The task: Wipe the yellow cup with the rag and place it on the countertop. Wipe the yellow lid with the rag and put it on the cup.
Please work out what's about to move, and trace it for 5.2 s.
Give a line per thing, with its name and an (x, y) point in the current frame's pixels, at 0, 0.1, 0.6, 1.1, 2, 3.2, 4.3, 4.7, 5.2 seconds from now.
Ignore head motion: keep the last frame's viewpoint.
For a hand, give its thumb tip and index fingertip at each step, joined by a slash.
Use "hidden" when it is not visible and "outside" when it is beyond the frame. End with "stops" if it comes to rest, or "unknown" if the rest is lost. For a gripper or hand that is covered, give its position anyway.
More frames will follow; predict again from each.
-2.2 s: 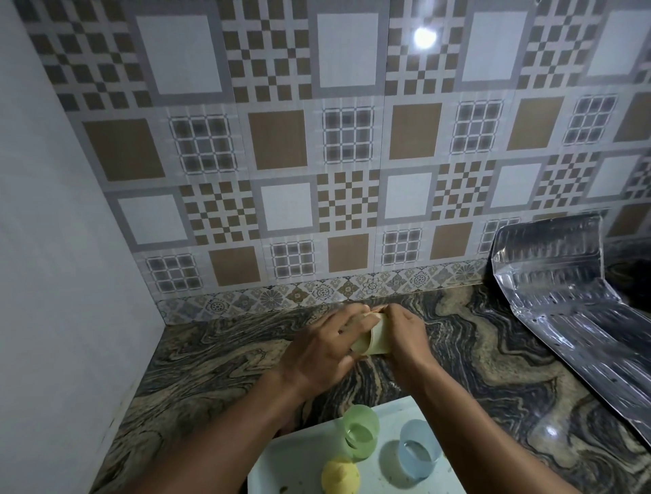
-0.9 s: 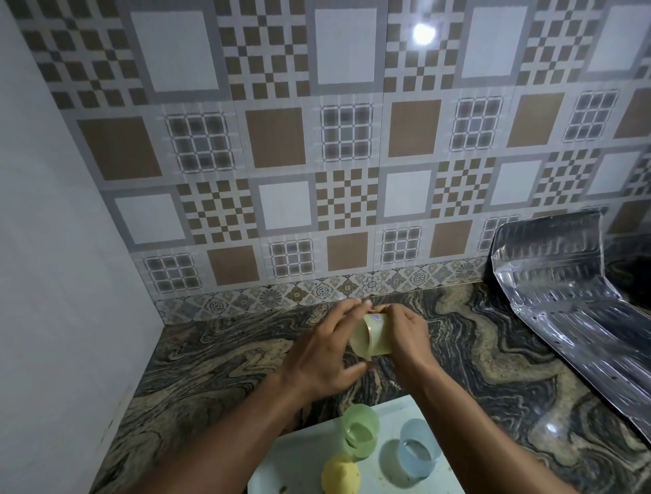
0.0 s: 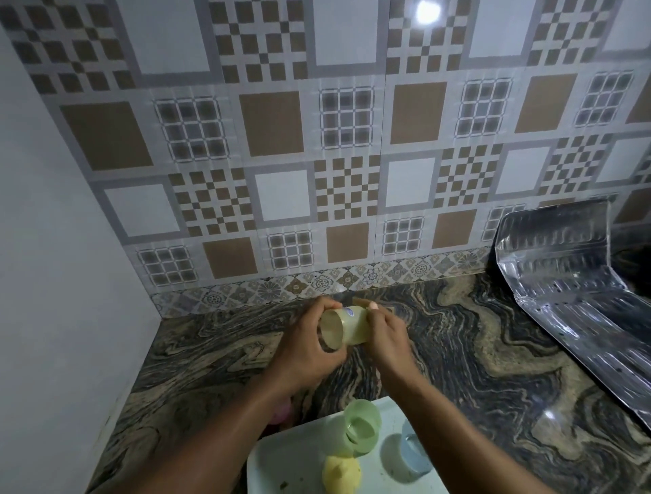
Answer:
yellow plastic cup: (346, 326) (348, 325) (324, 378) (325, 387) (318, 399) stops
yellow lid: (342, 475) (342, 475) (342, 475) (342, 475) (323, 457) (357, 375) (351, 350) (349, 342) (354, 347)
orange-yellow rag: (362, 304) (373, 342) (385, 348) (394, 369) (367, 403) (371, 357) (366, 357) (364, 347) (366, 367)
left hand: (349, 348)/(342, 310) (352, 347)/(339, 310) (325, 392)/(328, 350) (334, 394)/(331, 376) (319, 446)/(321, 432) (350, 346)/(352, 342) (326, 299)/(336, 341) (313, 298)/(331, 327) (330, 298)/(345, 329)
right hand: (373, 305)/(353, 310) (377, 313)/(359, 318) (383, 322)/(375, 338) (393, 349)/(389, 363) (376, 395)/(363, 393) (366, 353)/(359, 353) (365, 333)/(367, 341) (362, 322)/(364, 332) (364, 328)/(363, 340)

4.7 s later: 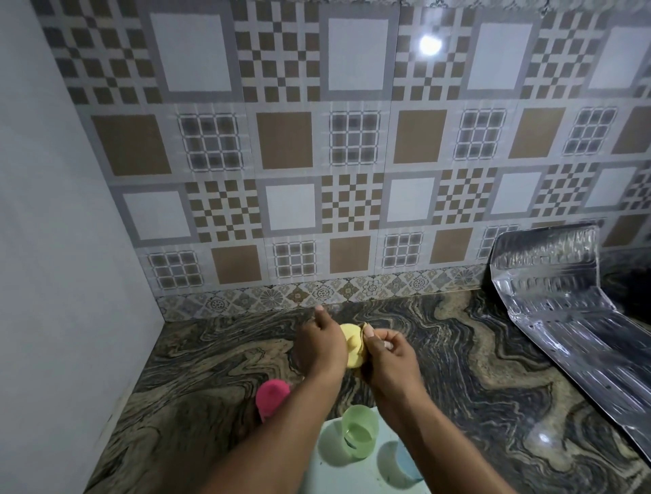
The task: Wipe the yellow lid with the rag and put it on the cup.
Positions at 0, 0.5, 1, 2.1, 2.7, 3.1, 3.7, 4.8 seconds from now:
yellow lid: (352, 345) (357, 350) (357, 349) (355, 341) (350, 328) (345, 331) (325, 340) (323, 380)
orange-yellow rag: (365, 351) (367, 370) (373, 351) (366, 337) (357, 356) (358, 349) (372, 349) (366, 377)
left hand: (318, 303)/(334, 332) (334, 304)/(348, 334) (347, 290)/(339, 327) (340, 290)/(341, 331) (329, 284)/(330, 297) (318, 284)/(323, 297) (332, 335)/(326, 325) (327, 383)/(320, 370)
right hand: (364, 328)/(365, 337) (366, 333)/(365, 345) (365, 321)/(369, 330) (362, 316)/(363, 323) (363, 324)/(364, 333) (361, 319)/(363, 328) (380, 327)/(381, 336) (373, 358)/(365, 368)

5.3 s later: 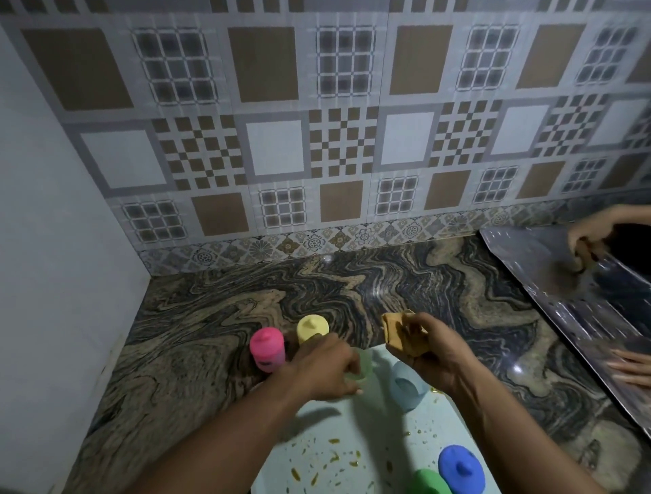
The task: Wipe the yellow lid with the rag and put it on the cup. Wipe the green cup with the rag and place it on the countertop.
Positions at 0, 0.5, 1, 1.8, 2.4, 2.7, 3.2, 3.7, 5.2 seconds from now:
green plastic cup: (360, 367) (376, 347) (373, 325) (386, 319) (382, 315) (384, 318) (391, 311) (394, 305) (391, 300)
orange-yellow rag: (403, 334) (400, 324) (424, 321) (403, 342) (393, 299) (400, 340) (406, 337) (414, 320) (403, 279)
left hand: (363, 386)/(357, 365) (385, 322)/(390, 325) (368, 308)/(372, 320) (383, 293)/(389, 304) (385, 286)/(387, 296) (386, 291)/(389, 300) (402, 321)/(398, 300) (397, 327)/(409, 272) (389, 323)/(390, 273)
right hand: (403, 319)/(398, 322) (388, 323)/(391, 316) (447, 307)/(428, 316) (399, 296)/(377, 308) (399, 283)/(375, 300) (395, 295)/(369, 307) (396, 304)/(371, 303) (405, 279)/(383, 286) (406, 277)/(389, 280)

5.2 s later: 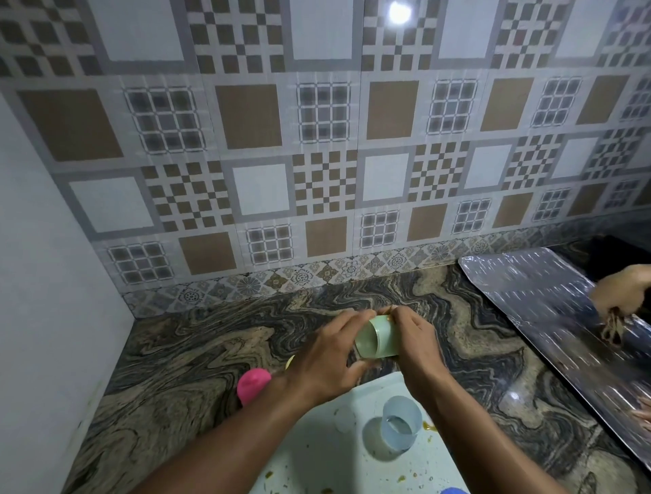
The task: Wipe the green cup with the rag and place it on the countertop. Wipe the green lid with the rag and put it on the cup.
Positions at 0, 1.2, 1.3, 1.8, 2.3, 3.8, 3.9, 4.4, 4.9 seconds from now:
green plastic cup: (376, 337) (376, 344) (373, 342) (367, 341) (344, 333) (335, 369) stops
green lid: hidden hidden hidden hidden hidden outside outside (444, 487) (408, 402)
orange-yellow rag: (388, 315) (387, 321) (386, 319) (381, 316) (415, 322) (503, 438) (507, 462) (470, 493) (437, 414)
left hand: (376, 361)/(374, 310) (374, 367)/(377, 318) (382, 367)/(373, 310) (369, 364)/(370, 309) (346, 349)/(346, 306) outside outside (447, 468)/(438, 467) (409, 399)/(397, 400)
right hand: (391, 313)/(374, 316) (390, 319)/(377, 325) (389, 319)/(374, 323) (383, 315)/(370, 325) (429, 299)/(410, 310) (502, 432)/(489, 422) (511, 463)/(495, 453) outside/(454, 464) (456, 378)/(408, 389)

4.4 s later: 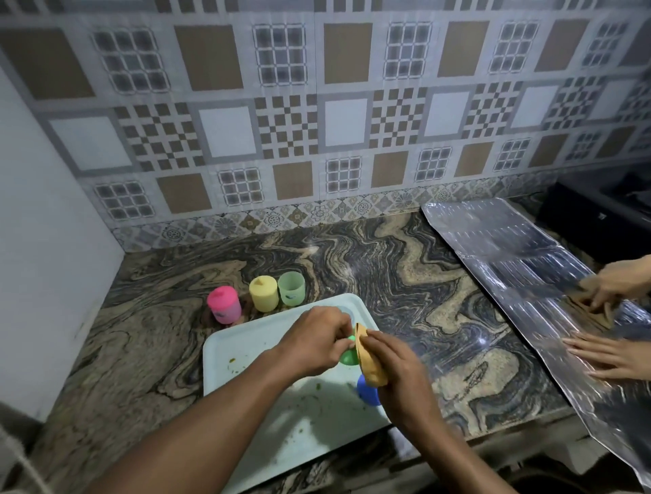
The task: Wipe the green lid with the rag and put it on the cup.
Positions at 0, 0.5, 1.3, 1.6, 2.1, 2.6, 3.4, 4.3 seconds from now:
green lid: (349, 351) (330, 295) (309, 253) (301, 258) (309, 250) (315, 241) (311, 242) (311, 245)
orange-yellow rag: (369, 356) (355, 307) (327, 251) (317, 248) (319, 239) (327, 235) (323, 236) (325, 242)
left hand: (354, 340)/(346, 338) (334, 296)/(324, 296) (316, 241)/(314, 241) (318, 221)/(314, 241) (307, 204)/(317, 227) (292, 206)/(306, 223) (293, 207)/(305, 224) (290, 215)/(305, 230)
right hand: (376, 375)/(361, 339) (372, 281)/(336, 291) (322, 241)/(324, 241) (311, 241)/(314, 241) (318, 233)/(319, 236) (325, 232)/(324, 236) (321, 234)/(319, 240) (326, 237)/(324, 244)

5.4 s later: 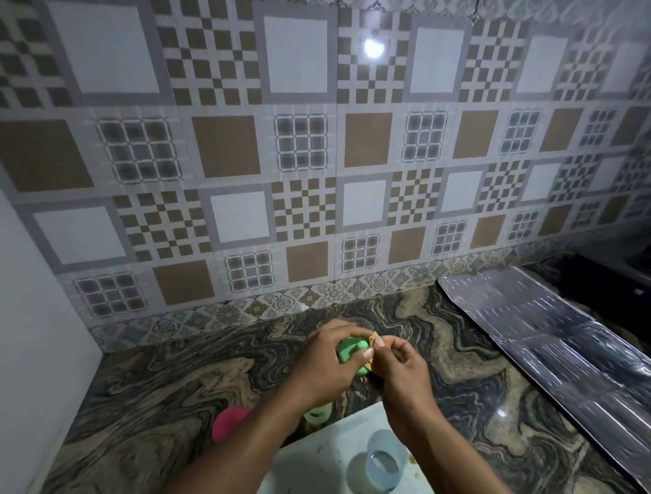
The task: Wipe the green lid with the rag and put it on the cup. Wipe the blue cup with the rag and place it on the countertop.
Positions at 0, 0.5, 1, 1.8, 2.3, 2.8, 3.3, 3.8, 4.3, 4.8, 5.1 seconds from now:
green lid: (353, 354) (320, 368) (318, 389) (323, 392) (323, 398) (323, 398) (323, 398) (323, 398) hidden hidden hidden
blue plastic cup: (386, 459) (386, 459) (386, 459) (386, 459) (392, 452) (398, 409) (398, 403) (401, 391) (406, 362) (404, 375) (403, 369)
orange-yellow rag: (373, 348) (383, 371) (379, 384) (372, 392) (423, 405) (421, 395) (417, 401) (422, 393) (427, 378) (418, 347) (418, 342)
left hand: (368, 348)/(372, 333) (324, 361)/(323, 350) (324, 386)/(319, 379) (334, 398)/(321, 382) (404, 477)/(388, 447) (398, 402)/(396, 405) (395, 374)/(401, 381) (407, 359)/(407, 369) (407, 360)/(403, 361) (405, 400)/(407, 344) (407, 396)/(409, 344)
right hand: (375, 340)/(372, 347) (390, 354)/(381, 357) (387, 369)/(374, 371) (379, 370)/(363, 377) (422, 403)/(414, 401) (414, 392)/(410, 375) (406, 377)/(372, 393) (414, 359)/(376, 371) (423, 352)/(389, 352) (414, 346)/(396, 352) (415, 342)/(399, 350)

